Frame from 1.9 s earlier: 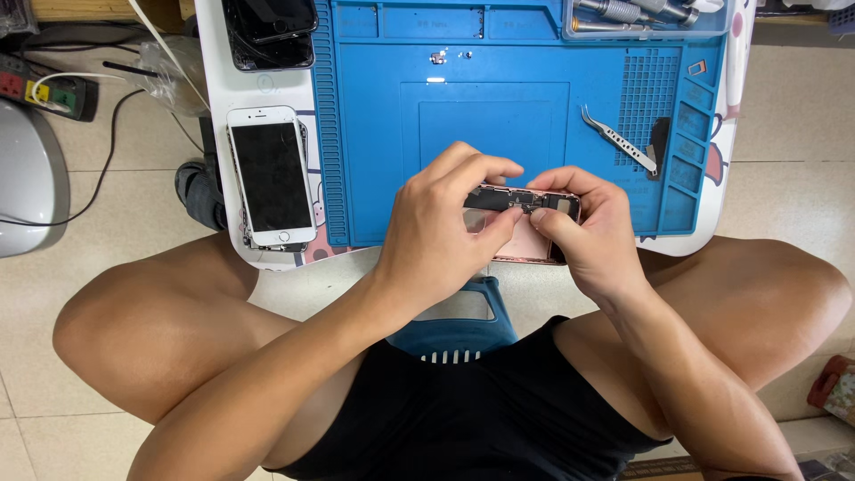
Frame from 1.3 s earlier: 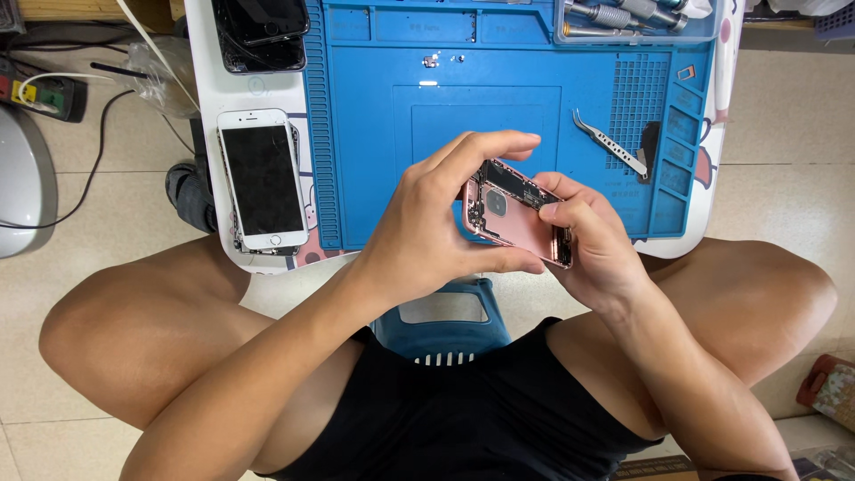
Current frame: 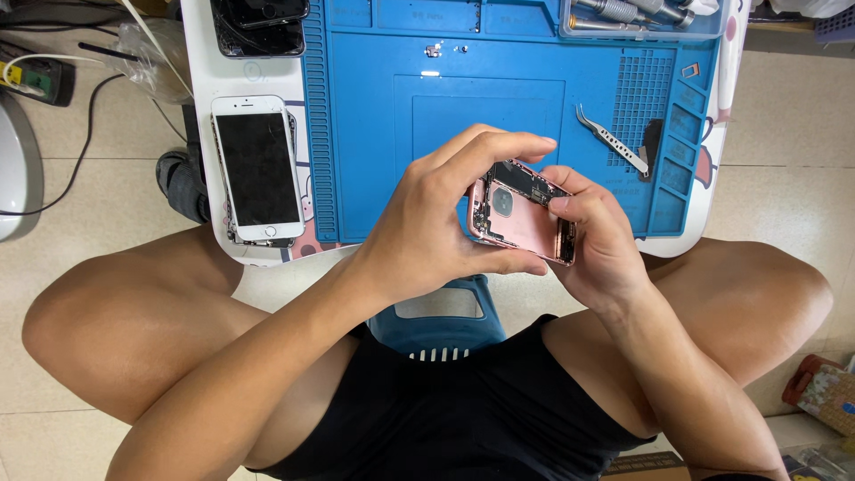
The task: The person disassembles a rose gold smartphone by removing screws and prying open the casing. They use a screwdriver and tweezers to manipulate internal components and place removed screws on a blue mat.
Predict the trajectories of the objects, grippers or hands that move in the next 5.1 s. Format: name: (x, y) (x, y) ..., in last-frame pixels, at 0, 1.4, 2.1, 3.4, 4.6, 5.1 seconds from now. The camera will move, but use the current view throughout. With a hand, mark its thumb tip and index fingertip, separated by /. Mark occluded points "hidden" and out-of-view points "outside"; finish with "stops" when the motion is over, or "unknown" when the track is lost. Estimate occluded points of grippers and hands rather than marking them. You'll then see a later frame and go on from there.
rose gold phone housing: (522, 214) (520, 216) (516, 220) (508, 220) (487, 166) (477, 167)
left hand: (555, 276)/(550, 147) (554, 273)/(551, 150) (549, 272)/(557, 155) (525, 271)/(537, 160) (502, 210)/(488, 188) (504, 207)/(497, 192)
right hand: (553, 205)/(537, 188) (549, 204)/(527, 182) (551, 202)/(542, 185) (546, 205)/(545, 187) (536, 192)/(534, 181) (530, 210)/(532, 193)

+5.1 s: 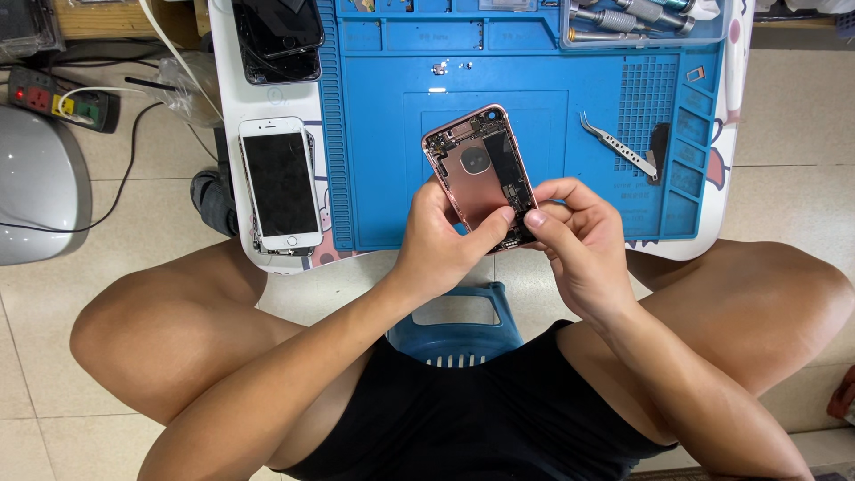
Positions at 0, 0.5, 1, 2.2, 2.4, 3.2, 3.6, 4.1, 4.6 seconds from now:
rose gold phone housing: (481, 179) (479, 181) (480, 182) (493, 178) (492, 183) (476, 186) (478, 184) (486, 194) (488, 196)
curved metal tweezers: (621, 147) (621, 147) (621, 147) (621, 147) (621, 147) (611, 147) (611, 146) (574, 232) (564, 231)
left hand: (507, 216)/(500, 203) (509, 220)/(504, 204) (514, 219)/(511, 207) (504, 197)/(489, 209) (497, 194)/(465, 222) (472, 179)/(459, 202) (491, 198)/(518, 176) (502, 219)/(524, 192) (511, 223)/(523, 195)
right hand: (534, 218)/(536, 202) (526, 220)/(531, 201) (524, 222)/(530, 203) (541, 203)/(529, 195) (532, 207)/(521, 203) (606, 149)/(613, 142) (626, 151)/(605, 138) (551, 228)/(551, 223) (546, 224)/(546, 222)

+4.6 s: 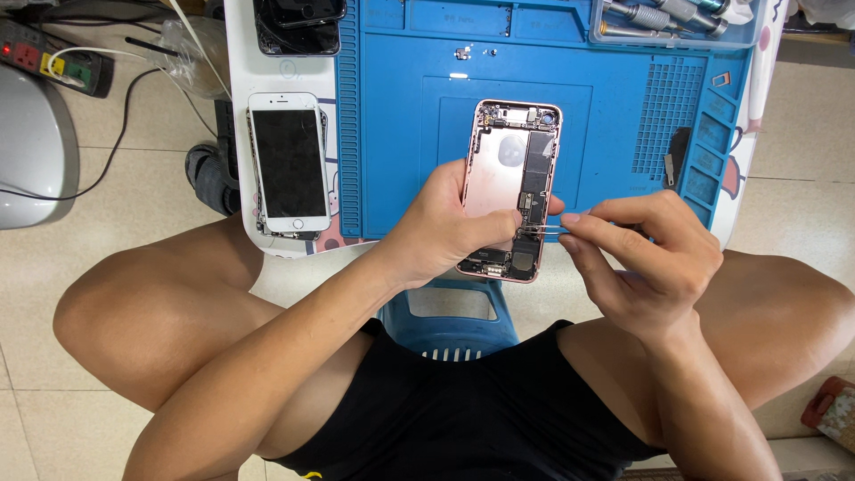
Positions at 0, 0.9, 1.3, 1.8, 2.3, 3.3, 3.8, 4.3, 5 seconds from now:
rose gold phone housing: (510, 190) (510, 191) (507, 188) (501, 185) (478, 164) (474, 165) (482, 167) (484, 169) (467, 136)
curved metal tweezers: (588, 231) (586, 234) (598, 241) (596, 247) (577, 233) (593, 206) (584, 212) (559, 223) (541, 226)
left hand: (533, 219)/(546, 191) (529, 221)/(545, 188) (526, 214)/(544, 188) (521, 213)/(542, 189) (497, 166)/(517, 151) (515, 168)/(506, 153) (504, 162)/(479, 135) (509, 163)/(476, 137) (477, 110)/(496, 95)
right hand: (568, 223)/(568, 221) (567, 221)/(568, 225) (571, 226)/(579, 225) (572, 236)/(576, 247) (554, 218)/(558, 221) (584, 203)/(572, 202) (571, 206)/(556, 206) (547, 210)/(529, 221) (504, 216)/(504, 220)

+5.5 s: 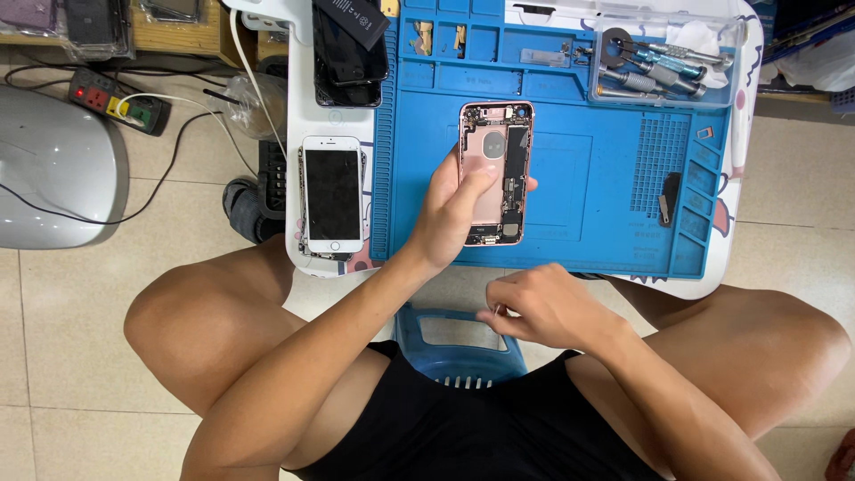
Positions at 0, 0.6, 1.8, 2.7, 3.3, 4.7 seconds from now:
rose gold phone housing: (494, 174) (521, 203) (525, 241) (526, 250) (530, 252) (530, 225)
curved metal tweezers: (505, 309) (611, 198) (597, 208) (593, 216) (596, 213) (587, 191)
left hand: (501, 174)/(515, 146) (556, 227)/(554, 196) (532, 203)/(533, 198) (534, 209)/(532, 204) (534, 212)/(534, 193) (511, 211)/(501, 172)
right hand: (486, 313)/(506, 311) (601, 190)/(580, 179) (555, 199)/(554, 192) (548, 214)/(550, 199) (550, 203)/(544, 187) (543, 188)/(551, 170)

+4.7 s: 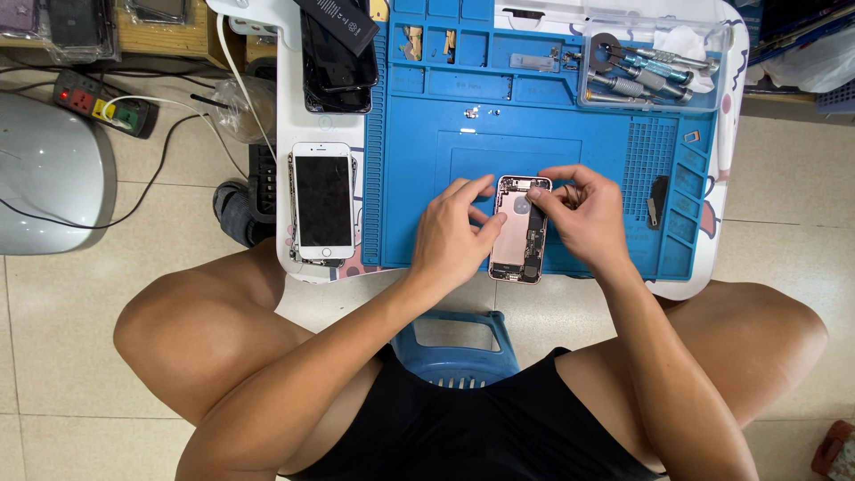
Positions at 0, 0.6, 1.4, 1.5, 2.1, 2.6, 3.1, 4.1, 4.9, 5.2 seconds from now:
curved metal tweezers: (574, 195) (551, 193) (601, 181) (595, 181) (631, 188) (611, 176) (609, 177) (552, 135) (557, 141) (562, 233)
tiny metal bracket: (496, 112) (496, 112) (496, 112) (496, 112) (496, 112) (496, 112) (496, 112) (496, 112) (503, 123) (505, 188)
left hand: (500, 216)/(490, 178) (496, 235)/(497, 184) (505, 238)/(497, 185) (507, 237)/(499, 184) (506, 234)/(496, 180) (506, 226)/(508, 179) (505, 231)/(506, 187) (509, 237)/(511, 193) (507, 231)/(508, 192) (502, 199)/(501, 174)
right hand: (532, 193)/(540, 174) (526, 191)/(539, 179) (597, 179)/(583, 166) (593, 181)/(582, 164) (610, 198)/(623, 173) (590, 170)/(589, 164) (583, 170)/(587, 168) (523, 125)/(524, 123) (523, 128)/(523, 128) (529, 206)/(525, 208)

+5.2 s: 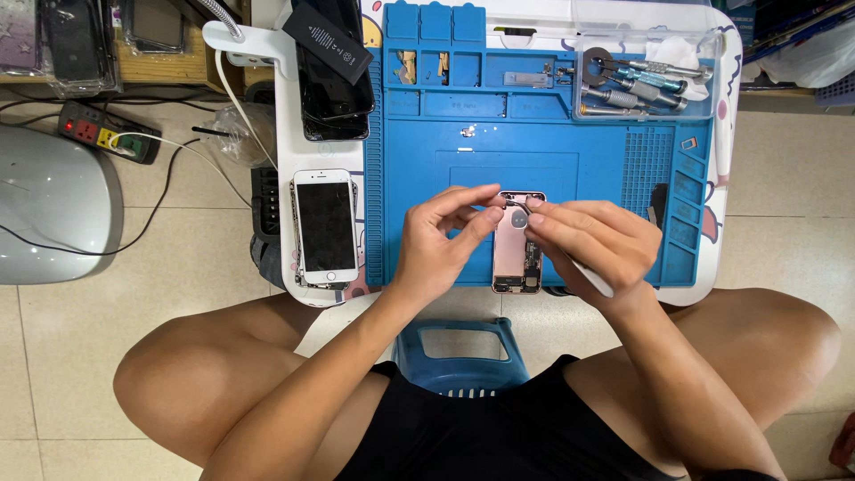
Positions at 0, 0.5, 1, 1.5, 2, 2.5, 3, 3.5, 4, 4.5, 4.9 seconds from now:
curved metal tweezers: (564, 249) (599, 246) (602, 219) (596, 196) (569, 183) (565, 184) (565, 184) (568, 187) (563, 195) stops
tiny metal bracket: (505, 202) (507, 211) (516, 223) (523, 203) (513, 199) stops
left hand: (503, 215)/(500, 189) (506, 221)/(508, 209) (512, 231)/(518, 221) (505, 221)/(506, 193) (496, 228)/(490, 205) (495, 228)/(491, 207) (495, 228)/(496, 196) (501, 226)/(501, 200) stops
right hand: (529, 223)/(526, 225) (564, 237)/(564, 232) (563, 219)/(554, 220) (565, 194)/(556, 196) (540, 181)/(536, 186) (534, 182)/(530, 186) (534, 184)/(531, 187) (538, 186)/(534, 190) (536, 191)/(529, 192) stops

